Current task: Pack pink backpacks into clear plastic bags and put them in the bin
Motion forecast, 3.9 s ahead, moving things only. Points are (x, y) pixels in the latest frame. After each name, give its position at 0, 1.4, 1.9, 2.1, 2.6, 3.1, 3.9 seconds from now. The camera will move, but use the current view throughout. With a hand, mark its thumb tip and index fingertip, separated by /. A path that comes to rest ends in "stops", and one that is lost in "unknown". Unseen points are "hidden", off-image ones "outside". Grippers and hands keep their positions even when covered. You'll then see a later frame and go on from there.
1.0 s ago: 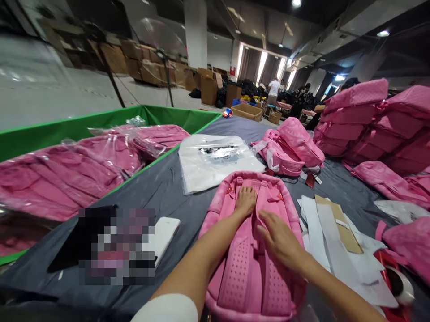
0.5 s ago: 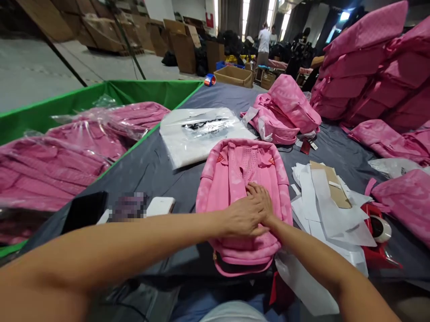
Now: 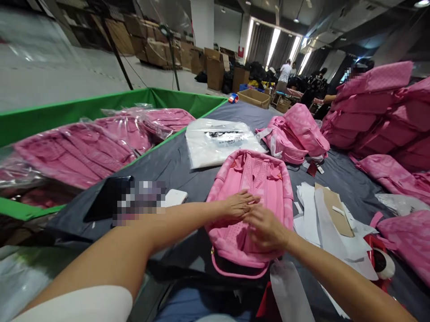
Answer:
pink backpack: (250, 206) (252, 217) (254, 207) (254, 206) (254, 202) (250, 232) (250, 232)
clear plastic bag: (222, 141) (222, 141) (224, 143) (225, 144) (226, 137) (224, 163) (220, 178)
left hand: (253, 218)/(259, 209) (265, 199)/(264, 183) (260, 192)/(260, 194) unknown
right hand: (248, 231)/(243, 227) (269, 181)/(266, 176) (215, 165)/(219, 162) (220, 161)/(223, 161) (237, 142)/(239, 144) (234, 200)/(236, 201) (211, 195)/(222, 196)

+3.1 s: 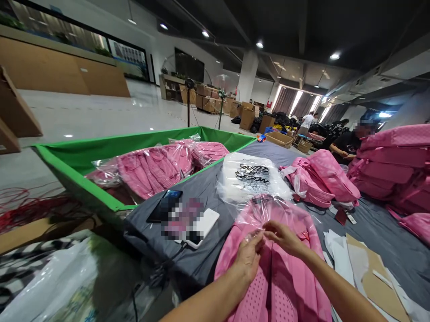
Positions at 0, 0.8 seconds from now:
clear plastic bag: (259, 192) (256, 204)
right hand: (263, 229)/(263, 231) (247, 219)/(253, 223)

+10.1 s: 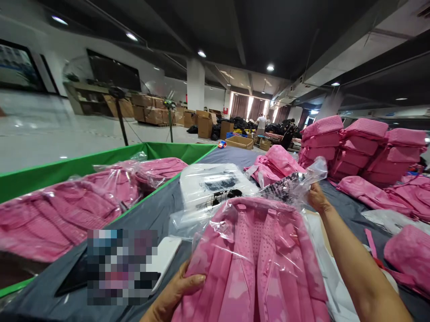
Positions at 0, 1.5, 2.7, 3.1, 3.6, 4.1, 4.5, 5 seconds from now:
pink backpack: (254, 273) (257, 310) (255, 229) (257, 224) (253, 222) (252, 224) stops
clear plastic bag: (249, 210) (250, 283) (248, 251) (250, 242) (247, 235) (248, 232) (244, 249) (243, 247)
right hand: (299, 180)/(300, 175) outside outside (272, 282)/(264, 270) (253, 273)/(256, 253) (260, 262)/(257, 259) outside/(307, 304) outside

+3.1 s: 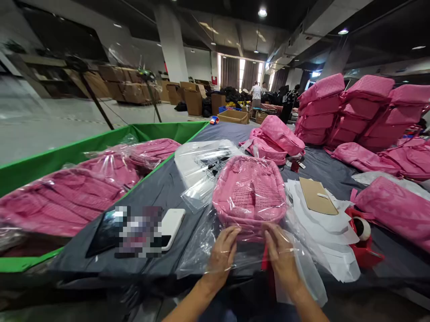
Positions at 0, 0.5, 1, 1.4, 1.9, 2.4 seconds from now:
white tissue paper sheet: (302, 273) (302, 273) (302, 273) (299, 261) (292, 267) (306, 278)
right hand: (262, 235)/(257, 228) (249, 231)/(251, 216) (255, 223)/(252, 221) (285, 274)/(292, 248) (284, 301)/(276, 274) (291, 299)/(290, 270)

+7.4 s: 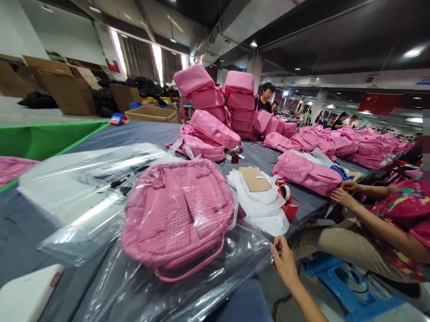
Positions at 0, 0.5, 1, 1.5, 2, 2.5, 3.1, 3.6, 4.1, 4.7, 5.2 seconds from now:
clear plastic bag: (176, 237) (181, 245) (186, 242) (187, 233) (183, 225) (187, 223) (184, 223) (182, 220) (180, 222) hidden hidden
right hand: (269, 244)/(273, 250) (279, 240)/(273, 240) unknown

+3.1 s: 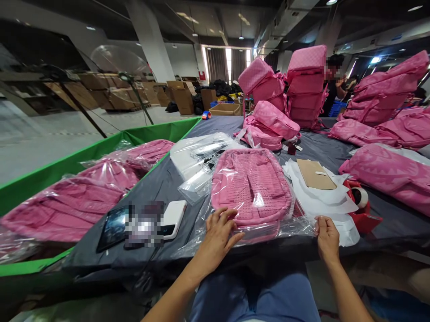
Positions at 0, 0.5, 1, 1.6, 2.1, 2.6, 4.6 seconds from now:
left hand: (241, 232)/(236, 232) (239, 214)/(236, 220) (241, 213)/(235, 223) unknown
right hand: (319, 215)/(315, 220) (320, 212)/(316, 218) (341, 215)/(341, 218) (377, 212)/(374, 220) (374, 211)/(377, 220) (367, 220)/(369, 236) (375, 202)/(377, 214)

